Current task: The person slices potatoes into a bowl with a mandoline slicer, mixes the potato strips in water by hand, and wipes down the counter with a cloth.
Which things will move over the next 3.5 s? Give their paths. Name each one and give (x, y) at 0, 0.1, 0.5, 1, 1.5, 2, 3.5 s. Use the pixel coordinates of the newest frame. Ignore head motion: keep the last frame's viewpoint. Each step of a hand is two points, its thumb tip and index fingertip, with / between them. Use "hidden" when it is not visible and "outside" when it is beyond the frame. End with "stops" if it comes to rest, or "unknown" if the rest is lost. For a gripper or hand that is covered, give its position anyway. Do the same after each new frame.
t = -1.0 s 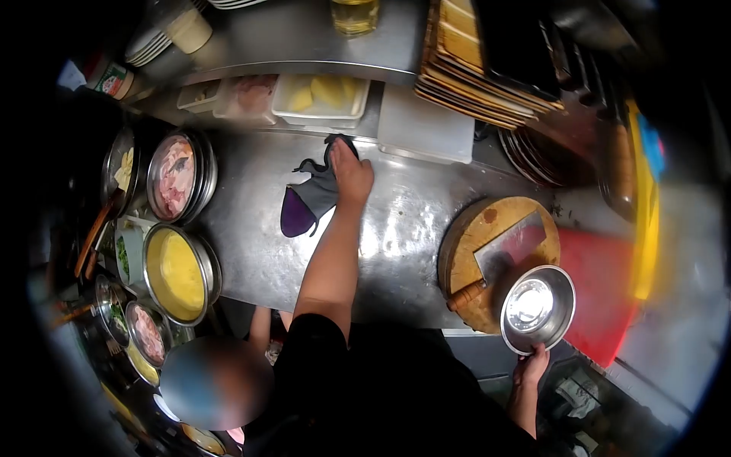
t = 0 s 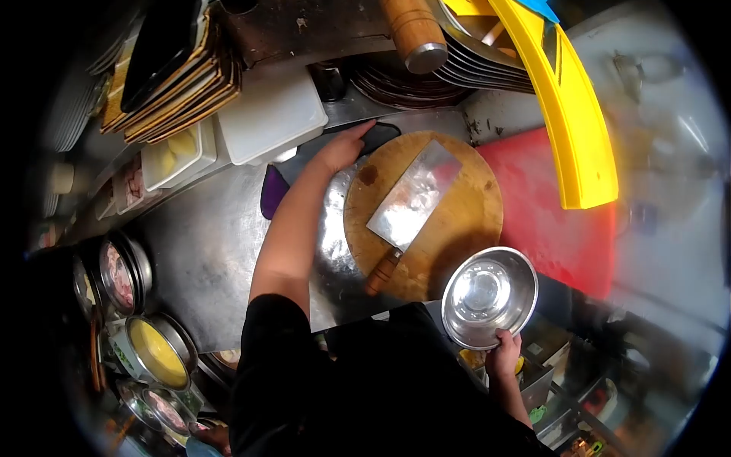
gray and purple cloth: (299, 169) (298, 164) (279, 207) (310, 268) (355, 285) (221, 361) (140, 261)
empty stainless steel bowl: (489, 297) (489, 298) (496, 291) (492, 288) (495, 285) (477, 301) (255, 291)
left hand: (360, 145)/(373, 121) (358, 144)/(383, 130) (313, 219)/(338, 210) (341, 298)/(356, 284) (395, 301)/(367, 278) (226, 356)/(223, 359) (268, 326)/(239, 308)
right hand: (500, 331)/(503, 322) (497, 332)/(500, 325) (507, 323)/(508, 314) (508, 313)/(508, 309) (513, 309)/(514, 301) (506, 318)/(508, 316) (428, 271)/(437, 252)

